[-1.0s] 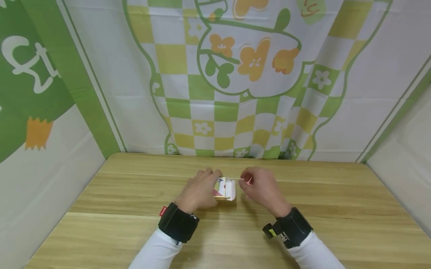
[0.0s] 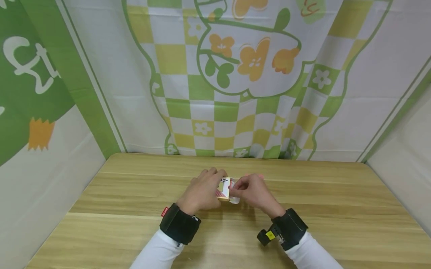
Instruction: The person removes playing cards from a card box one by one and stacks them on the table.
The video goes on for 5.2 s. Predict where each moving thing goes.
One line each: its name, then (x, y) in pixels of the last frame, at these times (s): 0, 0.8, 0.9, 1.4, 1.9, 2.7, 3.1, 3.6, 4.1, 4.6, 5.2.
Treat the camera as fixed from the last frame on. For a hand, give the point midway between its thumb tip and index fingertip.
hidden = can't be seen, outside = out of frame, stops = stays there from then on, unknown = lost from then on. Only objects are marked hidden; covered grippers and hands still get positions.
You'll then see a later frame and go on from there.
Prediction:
playing card box: (224, 188) (218, 184) (217, 183) (216, 184) (220, 186) (225, 190) (225, 190) (222, 189) (218, 187) stops
red-backed playing card: (232, 185) (232, 185) (232, 185) (231, 185) (234, 189) (239, 192) (239, 193) (237, 192) (243, 189) (250, 186) (254, 180)
left hand: (217, 188) (211, 184) (210, 184) (209, 184) (213, 187) (218, 190) (218, 190) (215, 189) (210, 187) stops
right hand: (225, 192) (233, 187) (233, 187) (234, 186) (232, 188) (229, 195) (229, 196) (233, 195) (240, 192) (247, 189) (250, 182)

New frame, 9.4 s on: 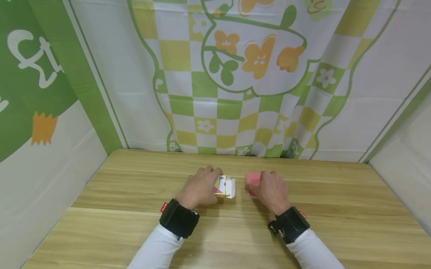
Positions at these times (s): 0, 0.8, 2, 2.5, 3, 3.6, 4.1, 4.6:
right hand: (248, 185) (248, 186) (248, 186) (246, 181) (228, 181) (226, 188) stops

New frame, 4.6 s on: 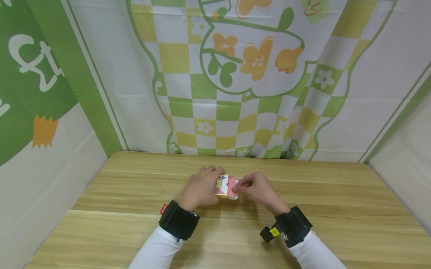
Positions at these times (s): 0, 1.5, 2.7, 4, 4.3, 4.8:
red-backed playing card: (232, 186) (233, 186) (238, 191) (237, 190) (239, 190) (247, 187)
right hand: (229, 189) (240, 182) (228, 195) (233, 194) (236, 193) (243, 190)

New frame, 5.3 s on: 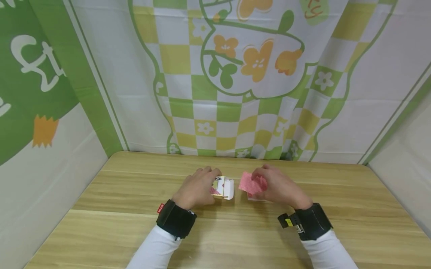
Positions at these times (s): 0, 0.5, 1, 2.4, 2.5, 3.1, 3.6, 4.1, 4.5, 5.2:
right hand: (246, 187) (248, 183) (250, 179) (249, 182) stops

